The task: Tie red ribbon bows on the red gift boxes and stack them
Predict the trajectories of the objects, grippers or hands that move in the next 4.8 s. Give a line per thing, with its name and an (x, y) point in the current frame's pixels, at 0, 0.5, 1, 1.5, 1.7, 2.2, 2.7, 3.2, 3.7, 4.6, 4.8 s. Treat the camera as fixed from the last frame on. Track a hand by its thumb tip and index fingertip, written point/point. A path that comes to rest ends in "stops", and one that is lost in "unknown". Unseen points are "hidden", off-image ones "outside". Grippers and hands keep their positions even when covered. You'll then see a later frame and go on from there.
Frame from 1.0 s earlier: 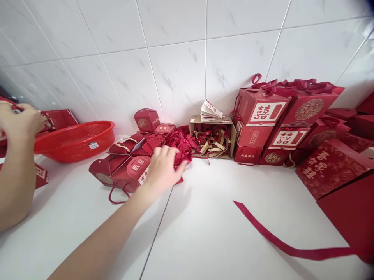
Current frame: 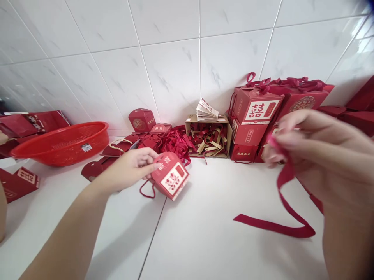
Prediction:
red gift box with white double-happiness label: (171, 177) (191, 189) (190, 191) (191, 192) (190, 192) (189, 192) (186, 192) (189, 186) (200, 190) (208, 200) (208, 201)
red satin ribbon: (289, 210) (230, 207) (227, 207) (228, 208) (227, 208) (227, 207) (224, 204) (218, 166) (223, 182) (230, 202) (230, 202)
left hand: (162, 166)/(160, 164) (196, 184)/(199, 172) (197, 185)/(201, 171) (198, 184)/(201, 172) (194, 178)/(194, 177) (194, 178)/(201, 172) (189, 176)/(195, 164) (182, 173)/(182, 161) (190, 172)/(192, 175) (196, 187)/(198, 171) (196, 188)/(199, 170)
right hand: (275, 136)/(273, 136) (204, 176)/(210, 175) (205, 178)/(210, 173) (202, 174)/(208, 171) (201, 173)/(207, 171) (199, 174)/(206, 172) (201, 174)/(204, 170) (235, 157)/(231, 159) unknown

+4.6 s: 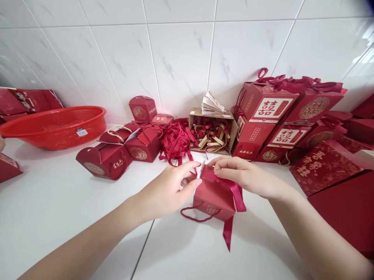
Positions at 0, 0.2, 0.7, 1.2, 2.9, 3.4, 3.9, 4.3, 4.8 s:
red satin ribbon: (237, 198) (237, 198) (240, 199) (241, 200) (192, 176) (229, 185) (242, 195) (235, 188) (228, 190)
left hand: (201, 181)/(202, 165) (201, 181)/(203, 164) (203, 185)/(207, 167) (198, 176)/(205, 177) (168, 172)/(163, 173) (207, 172)/(202, 172) (204, 170)/(196, 178) (203, 173)/(184, 183) (199, 182)/(186, 188)
right hand: (214, 173)/(218, 182) (215, 173)/(222, 181) (213, 174)/(216, 182) (213, 175)/(215, 182) (216, 170)/(218, 175) (229, 173)/(240, 177) (239, 182)/(247, 192) (241, 182)/(251, 186) (239, 193)/(253, 191)

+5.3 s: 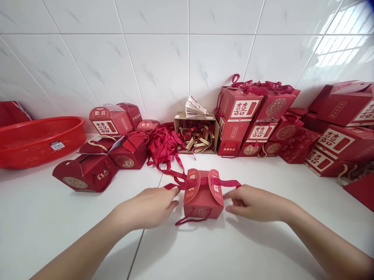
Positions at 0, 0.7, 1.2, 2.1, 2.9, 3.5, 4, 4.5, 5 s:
red satin ribbon: (213, 181) (230, 163) (233, 139) (206, 125) (193, 153) (203, 175) (203, 181) stops
left hand: (176, 200)/(171, 205) (166, 134)/(174, 139) (183, 77)/(193, 93) (216, 119)/(178, 80) (187, 150)/(196, 138) (144, 164)/(153, 148) (177, 179)/(172, 180) (192, 184)/(185, 180) (194, 184)/(182, 187)
right hand: (230, 203)/(236, 209) (260, 138)/(258, 137) (251, 97)/(246, 96) (213, 125)/(212, 127) (211, 158)/(199, 157) (255, 163)/(253, 166) (228, 171)/(226, 163) (208, 195)/(201, 175) (212, 189)/(214, 170)

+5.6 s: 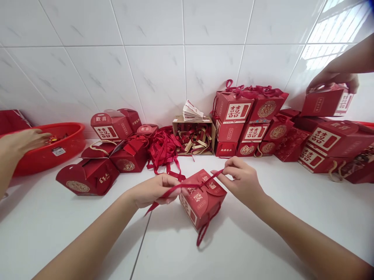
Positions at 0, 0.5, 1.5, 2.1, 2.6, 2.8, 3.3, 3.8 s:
red gift box with white double-happiness label: (202, 198) (201, 214) (197, 218) (195, 206) (192, 204) (191, 202) (191, 199) hidden
red satin ribbon: (200, 184) (204, 191) (204, 199) (197, 192) (194, 187) (194, 186) (192, 185) hidden
left hand: (185, 194)/(184, 201) (195, 194)/(206, 194) (199, 202)/(206, 205) (190, 197)/(186, 205) (183, 180)/(175, 184) (183, 178)/(177, 181) (167, 170)/(175, 170) (171, 171)/(175, 172)
right hand: (221, 172)/(223, 181) (200, 195)/(201, 198) (210, 209)/(212, 209) (214, 189)/(217, 194) (217, 199)/(221, 203) (216, 198)/(221, 202) (199, 224)/(210, 172) unknown

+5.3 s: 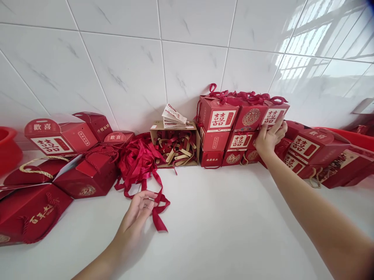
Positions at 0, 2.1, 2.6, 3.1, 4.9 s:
dark red gift box with gold emblem: (29, 215) (33, 218) (134, 228) (177, 211) (188, 225)
red satin ribbon: hidden hidden hidden (245, 241) (209, 225)
left hand: (151, 200)/(153, 197) (34, 203)/outside (105, 276)/(76, 184) (178, 210)/(184, 194) (171, 207)/(174, 202)

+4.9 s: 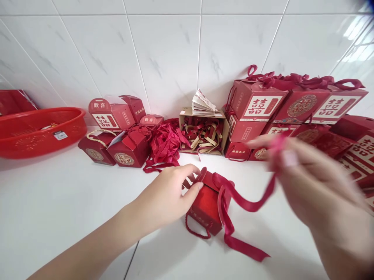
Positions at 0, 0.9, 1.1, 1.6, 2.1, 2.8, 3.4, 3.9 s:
dark red gift box with gold emblem: (209, 204) (212, 210) (213, 212) (217, 216) stops
red satin ribbon: (245, 204) (236, 209) (236, 211) (239, 212) (241, 217) (240, 218) (236, 207) (235, 212)
left hand: (201, 182)/(203, 179) (202, 178)/(205, 170) (203, 180)/(207, 171) (205, 188)/(213, 172) (207, 184)/(211, 191) (206, 184)/(209, 187) (204, 179)/(204, 172) (204, 180)/(205, 174)
right hand: (253, 165)/(242, 175) (215, 180)/(225, 198) (216, 182)/(227, 199) (218, 183)/(222, 197) (213, 185)/(219, 202) (213, 184)/(217, 200) (230, 175)/(247, 183) (221, 182)/(215, 189)

